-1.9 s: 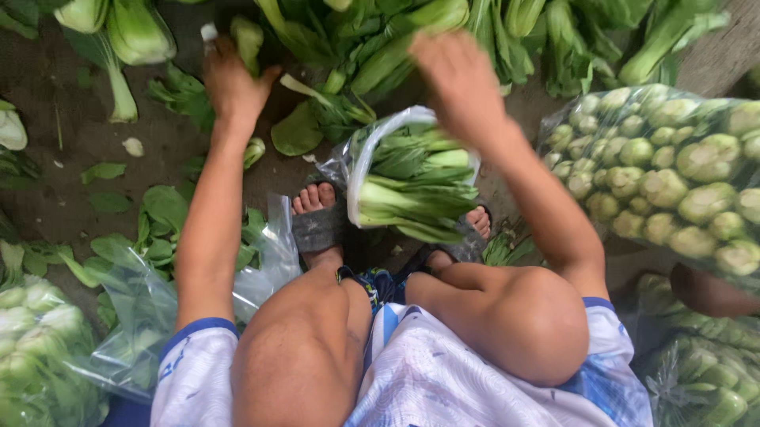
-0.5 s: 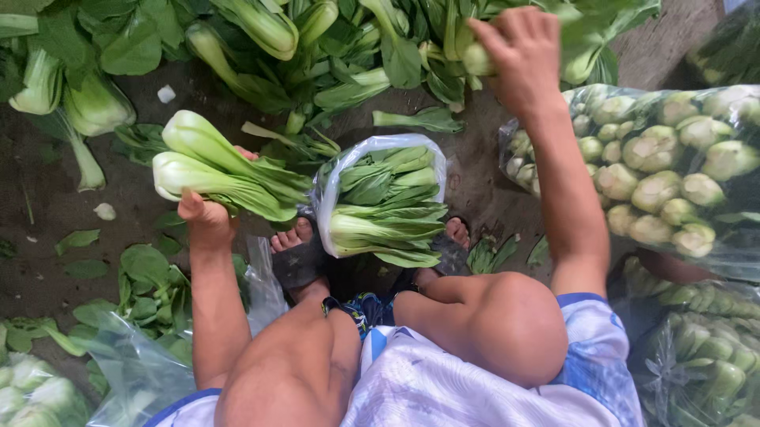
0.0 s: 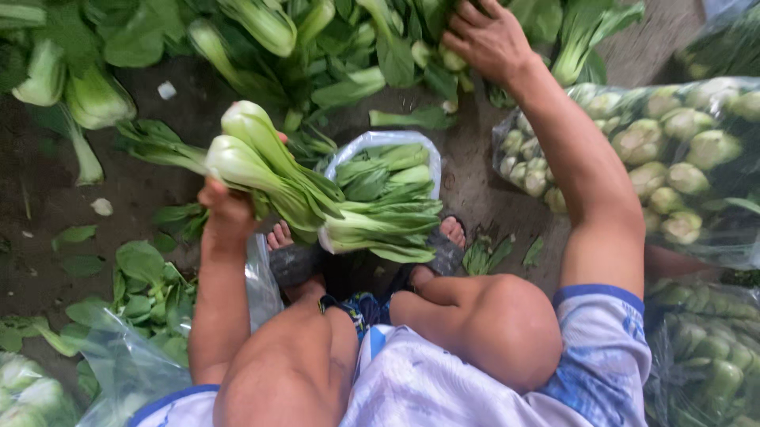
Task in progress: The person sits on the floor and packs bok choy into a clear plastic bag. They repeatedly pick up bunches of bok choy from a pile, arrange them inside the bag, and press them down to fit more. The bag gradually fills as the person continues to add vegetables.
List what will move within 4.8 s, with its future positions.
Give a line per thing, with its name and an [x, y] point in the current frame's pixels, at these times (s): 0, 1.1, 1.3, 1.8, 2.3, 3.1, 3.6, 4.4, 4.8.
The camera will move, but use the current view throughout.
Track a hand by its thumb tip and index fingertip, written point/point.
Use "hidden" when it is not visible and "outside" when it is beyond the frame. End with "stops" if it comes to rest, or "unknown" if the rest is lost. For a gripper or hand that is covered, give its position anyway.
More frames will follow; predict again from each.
clear plastic bag with rolled rim: [382, 190] [382, 190] [382, 190] [382, 190] [382, 190] [378, 188] [379, 190] [377, 204] [372, 203]
bunch of four bok choy: [271, 168] [379, 146] [376, 138] [412, 127] [433, 119] [366, 178] [368, 179] [365, 185] [365, 169]
left hand: [214, 188]/[258, 124] [385, 203]/[341, 120] [382, 201]/[339, 116] [326, 165]/[363, 94] [355, 135]/[372, 74] [344, 140]/[338, 147] [343, 154]/[329, 142] [329, 154]/[326, 151] [326, 157]/[329, 139]
right hand: [458, 41]/[453, 32] [409, 170]/[405, 101] [400, 174]/[403, 102] [391, 182]/[418, 88] [411, 156]/[413, 103] [369, 209]/[353, 142] [365, 204]/[354, 154] [325, 232]/[326, 177] [347, 229]/[326, 193]

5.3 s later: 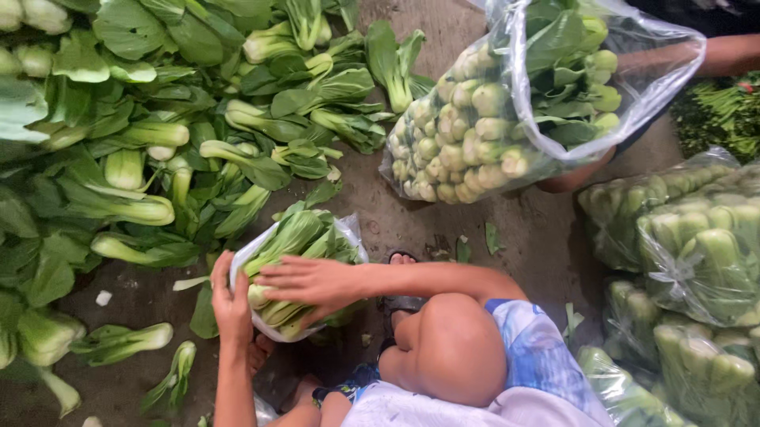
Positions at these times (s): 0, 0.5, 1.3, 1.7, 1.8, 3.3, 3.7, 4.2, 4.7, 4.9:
clear plastic bag with rolled rim: [297, 275] [299, 272] [301, 266] [302, 268] [303, 266] [300, 258] stops
bunch of five bok choy: hidden hidden hidden hidden hidden hidden [244, 167] [122, 282] [264, 190] [249, 195]
left hand: [248, 283]/[238, 267] [293, 335]/[280, 338] [336, 328]/[319, 313] [352, 289]/[353, 277] [350, 288]/[354, 272] [239, 148]/[247, 108] [225, 189]/[216, 172] [116, 236]/[113, 246] [278, 201]/[277, 177] [267, 202]/[254, 178]
right hand: [308, 327]/[264, 293] [358, 261]/[361, 250] [366, 272]/[364, 261] [374, 268]/[378, 259] [370, 265]/[373, 253] [370, 234]/[364, 223] [262, 132]/[234, 113] [294, 117]/[300, 95] [231, 111]/[230, 85] [241, 121]/[224, 80]

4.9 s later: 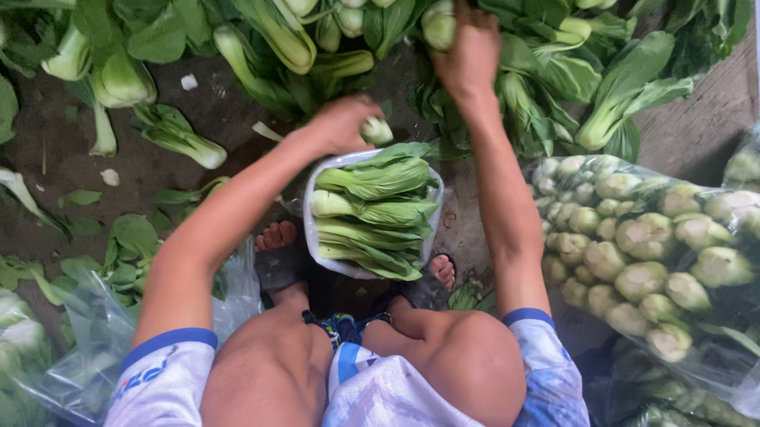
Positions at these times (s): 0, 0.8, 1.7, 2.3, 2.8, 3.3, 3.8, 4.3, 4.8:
clear plastic bag with rolled rim: [373, 213] [373, 213] [373, 213] [373, 213] [373, 213] [373, 213] [353, 223] [364, 224] [366, 224]
bunch of five bok choy: [374, 130] [348, 87] [457, 254] [437, 265] [429, 272] [416, 304] [382, 270] [380, 252] [387, 257]
left hand: [383, 153]/[392, 118] [378, 114]/[368, 54] [426, 285]/[417, 151] [408, 282]/[423, 199] [395, 253]/[405, 207] [387, 324]/[403, 229] [368, 296]/[384, 236] [364, 265]/[396, 216] [380, 278]/[410, 218]
right hand: [430, 42]/outside [580, 205]/[619, 155] [430, 278]/[533, 216] [422, 305]/[471, 209] [406, 304]/[467, 235] [438, 370]/[453, 265] [398, 250]/[404, 251] [412, 253]/[425, 256] [412, 264]/[430, 243]

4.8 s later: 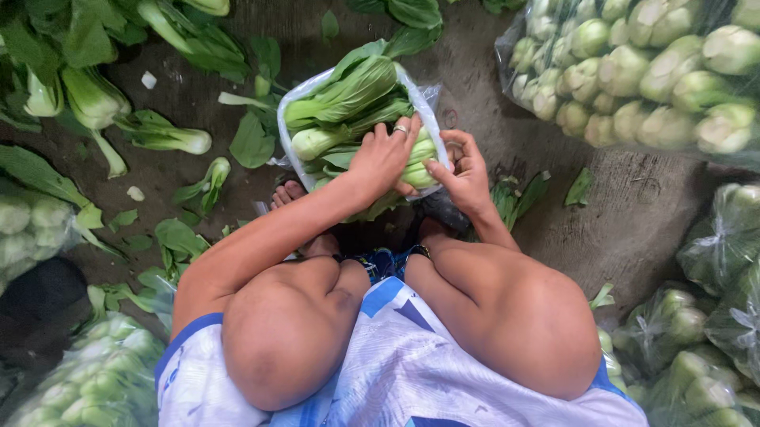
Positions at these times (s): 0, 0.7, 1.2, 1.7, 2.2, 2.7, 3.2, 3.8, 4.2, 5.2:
bunch of mixed-size bok choy: hidden hidden outside [330, 89] [334, 74] [308, 103] [303, 122] [399, 84] [368, 84] [458, 60]
left hand: [404, 194]/[410, 116] [418, 184]/[416, 127] [397, 79]/[387, 38] [336, 63]/[333, 44] [339, 86]/[335, 48] [350, 99]/[339, 68] [347, 105]/[332, 76] [376, 110]/[361, 68] [385, 116]/[337, 26] [446, 147]/outside
right hand: [429, 165]/[441, 135] [459, 39]/[462, 24] outside outside outside outside outside [434, 104]/outside [381, 152]/outside [488, 114]/[561, 2]

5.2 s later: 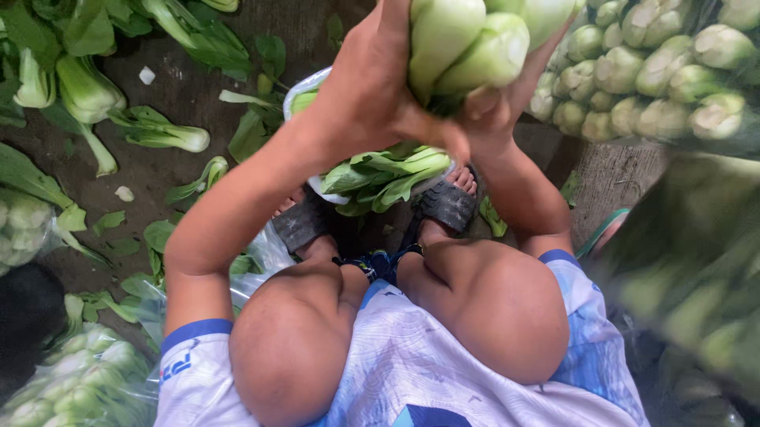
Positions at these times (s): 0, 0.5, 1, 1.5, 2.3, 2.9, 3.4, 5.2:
clear plastic bag with rolled rim: [368, 160] [368, 160] [367, 140] [377, 125] [366, 113] [358, 110] [357, 107] [32, 44]
bunch of mixed-size bok choy: [475, 45] [435, 50] [405, 89] [394, 95] [373, 76] [322, 10] stops
left hand: [460, 129]/outside [382, 115]/outside [383, 152]/[386, 59] [384, 144]/[372, 69] [410, 99]/[388, 55] [337, 54]/[336, 38] [326, 61]/[322, 43] outside
right hand: [494, 102]/[554, 6] [442, 68]/[432, 38] [407, 78]/[406, 88] [405, 65]/[427, 61] [424, 57]/[427, 26] [426, 39]/[428, 30] [455, 83]/[456, 51] unknown

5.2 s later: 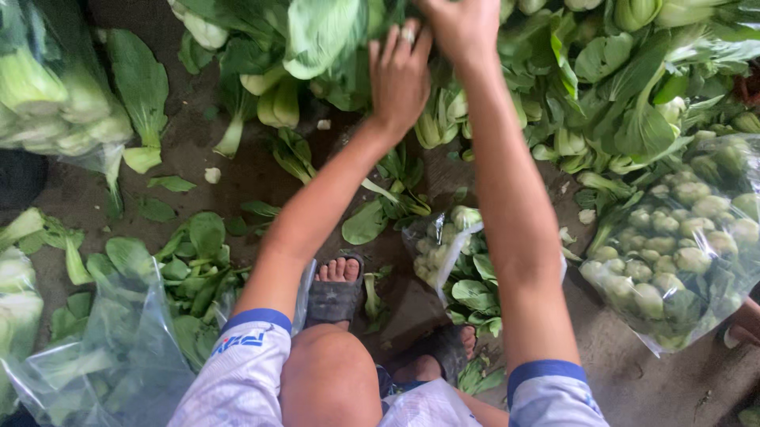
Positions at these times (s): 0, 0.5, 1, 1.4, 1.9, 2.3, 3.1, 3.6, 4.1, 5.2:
large long-leaved bok choy: hidden [440, 97] [349, 203] [137, 201] [121, 224] stops
large broad-leaved bok choy: hidden [336, 101] [307, 164] [308, 209] [150, 189] [193, 139] [185, 138] stops
bunch of white-stemmed bok choy: hidden hidden [307, 97] [305, 101] [359, 194] [417, 257] [352, 236] [333, 242] [338, 248] [359, 264]
left hand: [415, 51]/[430, 3] [376, 134]/[334, 102] [342, 154]/[297, 128] [308, 205]/[254, 174] [168, 198]/[120, 161] [349, 207]/[382, 182] [371, 270]/[362, 216] [347, 259]/[353, 234] [331, 274]/[360, 217] [350, 309]/[333, 216]

